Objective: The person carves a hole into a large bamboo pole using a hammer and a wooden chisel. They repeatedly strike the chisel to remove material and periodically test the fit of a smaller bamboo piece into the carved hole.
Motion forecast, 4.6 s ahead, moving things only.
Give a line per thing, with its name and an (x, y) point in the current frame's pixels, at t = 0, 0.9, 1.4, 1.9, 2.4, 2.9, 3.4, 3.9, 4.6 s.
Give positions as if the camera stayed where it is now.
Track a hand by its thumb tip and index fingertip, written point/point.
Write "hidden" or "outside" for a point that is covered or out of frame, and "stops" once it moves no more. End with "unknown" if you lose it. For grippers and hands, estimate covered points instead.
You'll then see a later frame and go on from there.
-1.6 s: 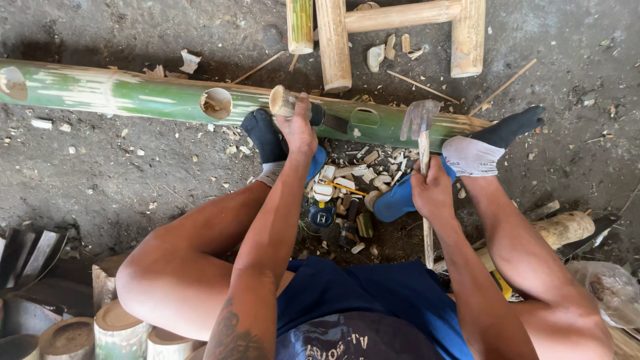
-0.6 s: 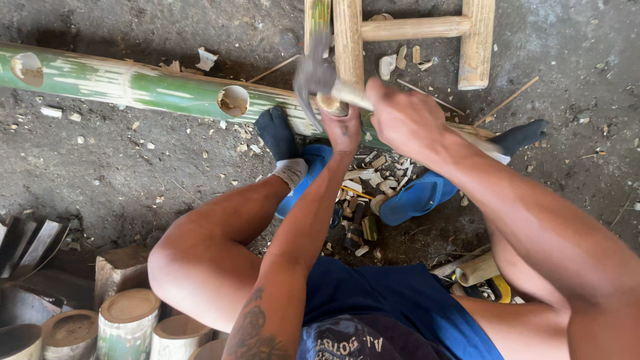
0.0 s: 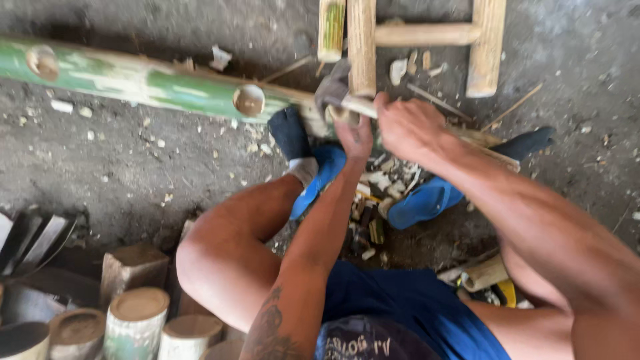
claw hammer with wooden handle: (370, 108) (336, 95) (418, 136) (436, 181) (442, 201) (457, 201) (484, 206) (486, 180) (583, 188)
chisel with wooden handle: (342, 116) (337, 118) (356, 91) (351, 140) (341, 150) (423, 102) (454, 128) (457, 140) (449, 142)
left hand: (366, 108)/(353, 97) (363, 115)/(357, 106) (364, 89)/(362, 90) (355, 128)/(349, 126) (351, 130)/(330, 121) (448, 101)/(434, 76) (455, 144)/(465, 107) (456, 160)/(470, 127) (446, 159)/(464, 126)
right hand: (390, 113)/(385, 101) (349, 94)/(358, 86) (424, 159)/(429, 146) (433, 195)/(434, 189) (436, 208)/(438, 204) (443, 211)/(447, 210) (464, 217)/(469, 214) (479, 195)/(490, 185) (559, 200)/(562, 193)

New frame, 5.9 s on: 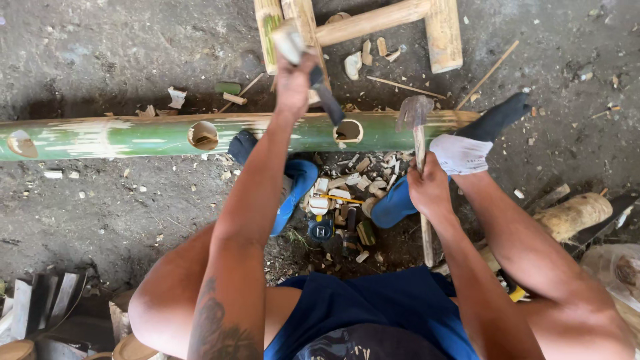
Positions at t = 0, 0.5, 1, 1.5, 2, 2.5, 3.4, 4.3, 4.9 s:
claw hammer with wooden handle: (420, 148) (445, 91) (397, 59) (393, 77) (408, 95) (463, 71) (373, 92) (420, 118) (386, 89)
chisel with wooden handle: (311, 75) (351, 71) (353, 73) (358, 88) (386, 137) (351, 77) (347, 98) (353, 84) (336, 98)
left hand: (317, 53)/(308, 40) (371, 65)/(360, 42) (368, 74)/(363, 48) (370, 86)/(363, 57) (392, 131)/(400, 111) (368, 82)/(358, 54) (363, 97)/(362, 71) (376, 89)/(363, 60) (355, 102)/(342, 80)
right hand: (416, 169)/(417, 162) (438, 109)/(444, 102) (413, 81)/(419, 67) (405, 98)/(414, 83) (412, 116)/(416, 103) (457, 99)/(457, 90) (390, 108)/(397, 87) (418, 134)/(422, 126) (401, 117)/(405, 101)

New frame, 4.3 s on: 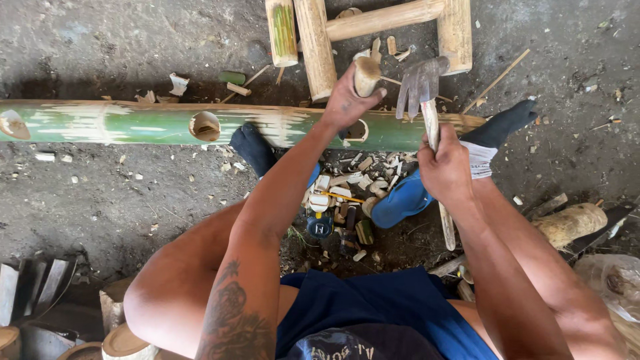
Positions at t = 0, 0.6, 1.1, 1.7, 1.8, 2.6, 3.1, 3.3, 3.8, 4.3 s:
claw hammer with wooden handle: (431, 125) (400, 94) (377, 103) (386, 130) (399, 125) (380, 113) (355, 124) (347, 124) (356, 147) (422, 128)
chisel with wooden handle: (363, 86) (344, 99) (344, 109) (369, 107) (365, 102) (330, 117) (337, 124) (329, 126) (333, 143) (345, 97)
left hand: (386, 93)/(374, 62) (363, 105)/(351, 81) (363, 111)/(348, 95) (376, 97)/(378, 86) (375, 77)/(386, 86) (355, 113)/(339, 96) (357, 124)/(351, 116) (353, 125)/(341, 115) (351, 134)/(337, 123) (359, 107)/(345, 72)
right hand: (427, 142)/(432, 134) (413, 124)/(418, 108) (399, 132)/(406, 121) (396, 156)/(404, 144) (406, 153)/(414, 141) (396, 140)/(402, 127) (372, 142)/(377, 129) (375, 143)/(376, 132) (373, 159)/(378, 151) (421, 147)/(424, 140)

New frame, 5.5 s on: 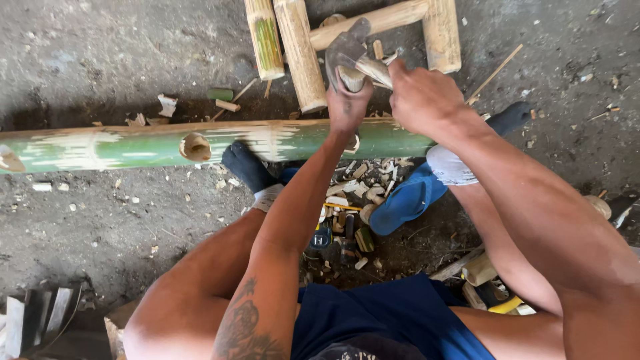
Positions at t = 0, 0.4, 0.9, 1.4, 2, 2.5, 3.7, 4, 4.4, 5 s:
claw hammer with wooden handle: (375, 72) (372, 74) (380, 59) (410, 26) (413, 113) (439, 111) (420, 150) (431, 152) (428, 143) (389, 136)
chisel with wooden handle: (350, 84) (352, 83) (356, 83) (357, 83) (344, 95) (346, 99) (349, 136) (354, 117) (358, 119) (357, 130)
left hand: (370, 79)/(352, 63) (372, 86)/(350, 64) (373, 85)/(353, 74) (375, 88)/(361, 78) (357, 101)/(340, 81) (366, 94)/(355, 85) (370, 134)/(356, 115) (376, 120)/(371, 105) (379, 126)/(374, 109) (380, 131)/(374, 112)
right hand: (401, 88)/(404, 64) (399, 83)/(407, 54) (400, 89)/(408, 73) (404, 76)/(416, 53) (416, 139)/(421, 128) (441, 138)/(445, 127) (423, 177)/(431, 165) (431, 174)/(435, 165) (428, 171)/(436, 159) (407, 157)/(415, 141)

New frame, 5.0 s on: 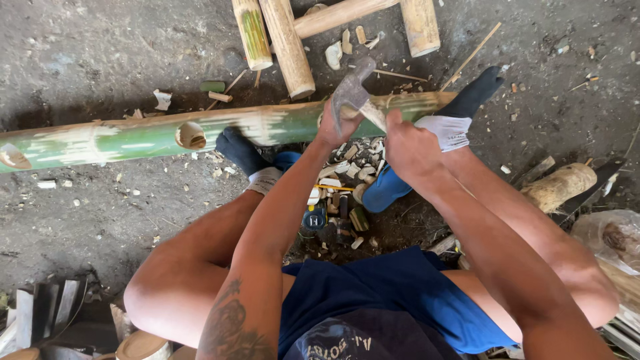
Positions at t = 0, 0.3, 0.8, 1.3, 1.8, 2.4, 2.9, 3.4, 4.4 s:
claw hammer with wooden handle: (373, 114) (405, 77) (387, 126) (409, 121) (411, 117) (391, 117) (401, 113) (400, 111) (410, 140)
chisel with wooden handle: (345, 113) (346, 111) (338, 94) (343, 95) (348, 99) (343, 111) (344, 114) (340, 123) (298, 115)
left hand: (368, 113)/(360, 95) (365, 114)/(359, 89) (354, 100)/(336, 82) (367, 96)/(359, 82) (367, 104)/(362, 90) (367, 120)/(366, 98) (368, 126)/(366, 107) (359, 127)/(358, 106) (305, 101)/(288, 95)
right hand: (391, 134)/(398, 117) (413, 115)/(420, 96) (396, 150)/(402, 138) (410, 146)/(411, 137) (412, 142)/(414, 130) (401, 145)/(409, 122) (404, 145)/(415, 128) (406, 139)/(416, 120) (399, 157)/(407, 149)

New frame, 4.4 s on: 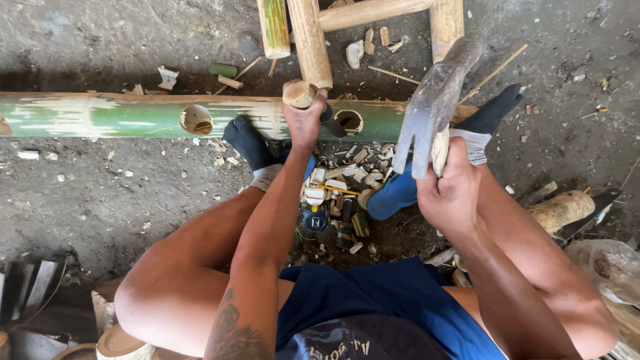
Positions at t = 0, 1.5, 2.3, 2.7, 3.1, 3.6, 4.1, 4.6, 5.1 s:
claw hammer with wooden handle: (438, 140) (323, 96) (376, 119) (417, 120) (427, 118) (389, 96) (382, 91) (399, 110) (381, 126)
chisel with wooden handle: (315, 107) (322, 107) (347, 115) (366, 92) (351, 89) (349, 100) (351, 103) (328, 88) (336, 107)
left hand: (323, 93)/(307, 85) (347, 112)/(339, 98) (368, 118)/(366, 98) (380, 98)/(377, 75) (377, 86)/(365, 74) (372, 97)/(366, 83) (372, 103)/(366, 92) (349, 94)/(339, 83) (344, 98)/(345, 88)
right hand: (424, 157)/(433, 149) (357, 114)/(355, 95) (390, 139)/(396, 128) (418, 144)/(420, 135) (425, 139)/(425, 133) (406, 123)/(414, 102) (405, 115)/(408, 98) (409, 140)/(417, 125) (393, 147)/(400, 135)

